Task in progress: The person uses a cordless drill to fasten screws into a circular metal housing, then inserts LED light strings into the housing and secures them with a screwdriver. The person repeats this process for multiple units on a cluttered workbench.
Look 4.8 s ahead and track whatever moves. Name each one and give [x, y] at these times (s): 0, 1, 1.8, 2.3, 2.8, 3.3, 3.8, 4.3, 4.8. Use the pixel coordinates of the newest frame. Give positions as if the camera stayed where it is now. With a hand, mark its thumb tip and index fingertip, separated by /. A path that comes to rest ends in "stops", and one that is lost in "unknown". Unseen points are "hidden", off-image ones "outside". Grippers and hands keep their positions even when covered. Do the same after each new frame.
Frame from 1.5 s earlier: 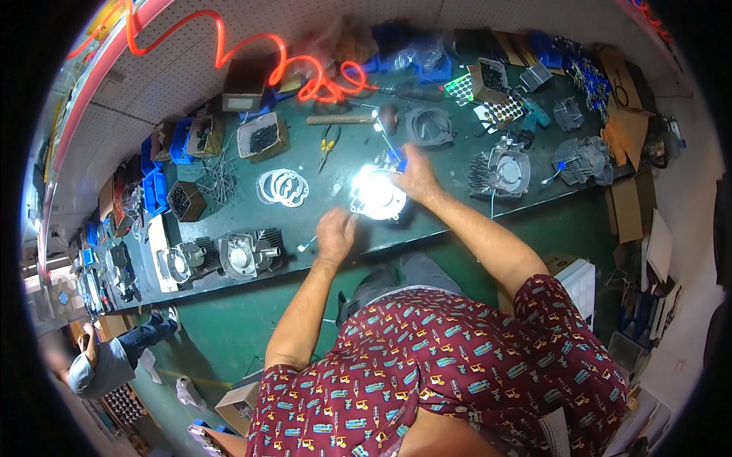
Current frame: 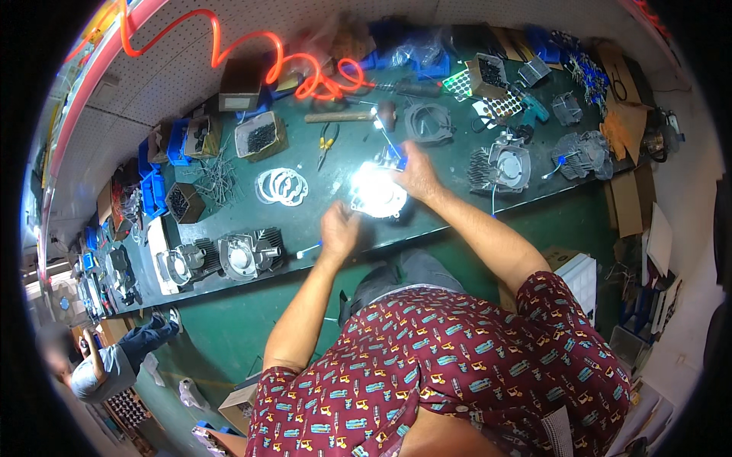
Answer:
wire lead with blue grommet: [319, 243] [338, 238] [346, 249] [319, 243] [330, 242] [340, 242] [352, 227] [325, 211] [310, 201]
left hand: [356, 213]/[350, 217] [354, 212]/[354, 217] [356, 212]/[359, 216] [354, 211]/[350, 215] [359, 214]/[356, 217] [341, 258]/[334, 257] [354, 234]/[360, 241] [329, 219]/[336, 227] [310, 218]/[318, 221]

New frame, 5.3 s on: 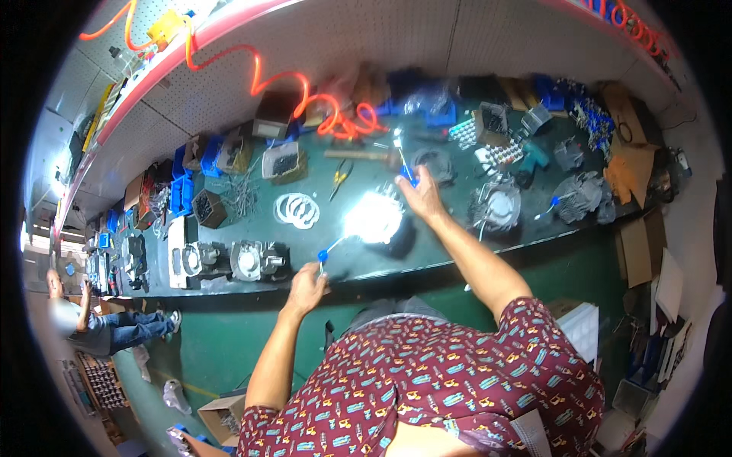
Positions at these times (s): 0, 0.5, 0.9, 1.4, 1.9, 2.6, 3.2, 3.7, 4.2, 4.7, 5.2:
wire lead with blue grommet: [412, 179] [325, 241] [241, 291] [237, 276] [243, 284] [246, 281] [243, 297] [247, 284] [249, 298] [254, 301] [256, 279]
wire lead with blue grommet: [406, 171] [340, 228] [270, 271] [296, 258] [280, 229] stops
left hand: [326, 275]/[321, 264] [334, 253]/[319, 223] [252, 292]/[250, 289] [232, 281]/[237, 278] [238, 285]/[243, 283] [242, 281]/[248, 281] [249, 271]/[254, 279] [254, 275]/[253, 280] [255, 273]/[256, 277] [257, 275]/[258, 278] [258, 277]/[254, 274]
right hand: [398, 179]/[409, 174] [336, 237]/[338, 251] [265, 277]/[276, 284] [280, 261]/[298, 247] [273, 243]/[274, 227] stops

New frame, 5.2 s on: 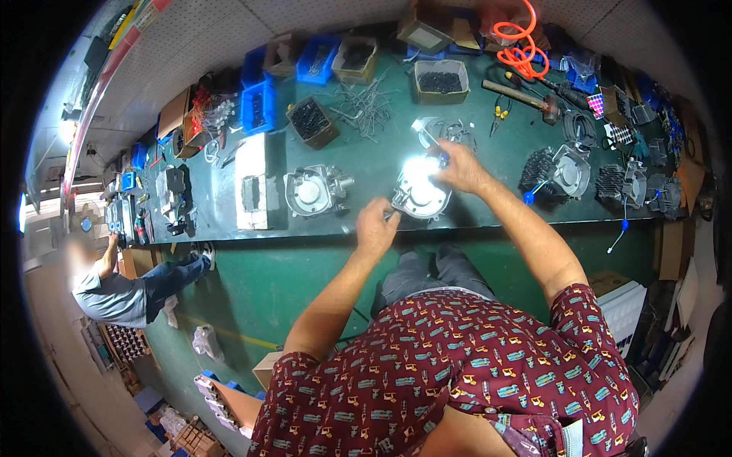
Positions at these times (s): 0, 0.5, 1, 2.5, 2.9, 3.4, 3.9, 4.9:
wire lead with blue grommet: [387, 217] [347, 239] [372, 244] [372, 242] [354, 239] stops
wire lead with blue grommet: [443, 158] [440, 158] [443, 158] [452, 143] [346, 200] [264, 203] [292, 210] [270, 231]
left hand: [395, 215]/[388, 212] [398, 212]/[393, 212] [370, 257]/[368, 259] [341, 241]/[342, 237] [317, 202]/[343, 184] [267, 206]/[271, 201] [290, 214]/[293, 211] [302, 208]/[306, 214]
right hand: [433, 175]/[428, 153] [431, 173]/[426, 152] [434, 171]/[429, 150] [433, 149]/[432, 141] [337, 204]/[318, 186] [332, 197]/[350, 162] [343, 176]/[337, 150] [339, 177]/[333, 152]

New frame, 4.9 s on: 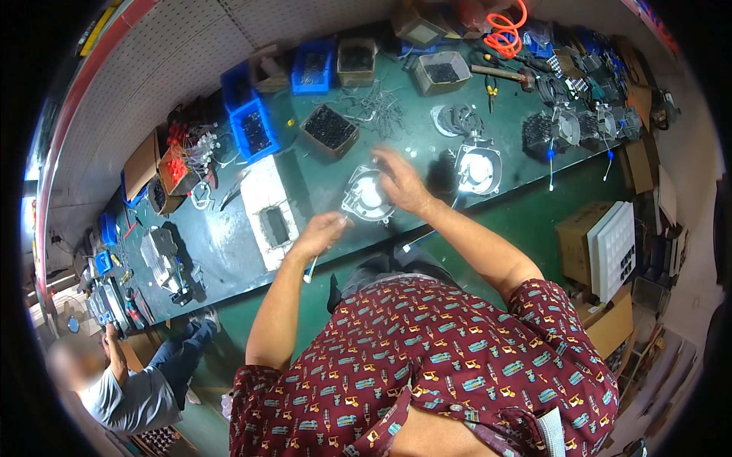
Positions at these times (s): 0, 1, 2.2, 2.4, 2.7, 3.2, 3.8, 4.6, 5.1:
wire lead with blue grommet: [316, 258] [334, 222] [329, 219] [330, 228] [317, 239] [311, 203] [331, 229] [315, 221] [323, 227]
left hand: [346, 222]/[351, 227] [344, 213]/[335, 219] [342, 215]/[337, 215] [343, 225]/[338, 211] [308, 249]/[311, 252] [303, 213]/[310, 219] [328, 238]/[330, 248] [281, 210]/[286, 207] [237, 200]/[231, 196]
right hand: [386, 177]/[375, 153] [384, 177]/[375, 152] [383, 177]/[374, 151] [383, 177]/[374, 152] [383, 176]/[374, 153] [386, 176]/[377, 152] [383, 178]/[376, 153] [392, 180]/[385, 156] [396, 183]/[389, 157]

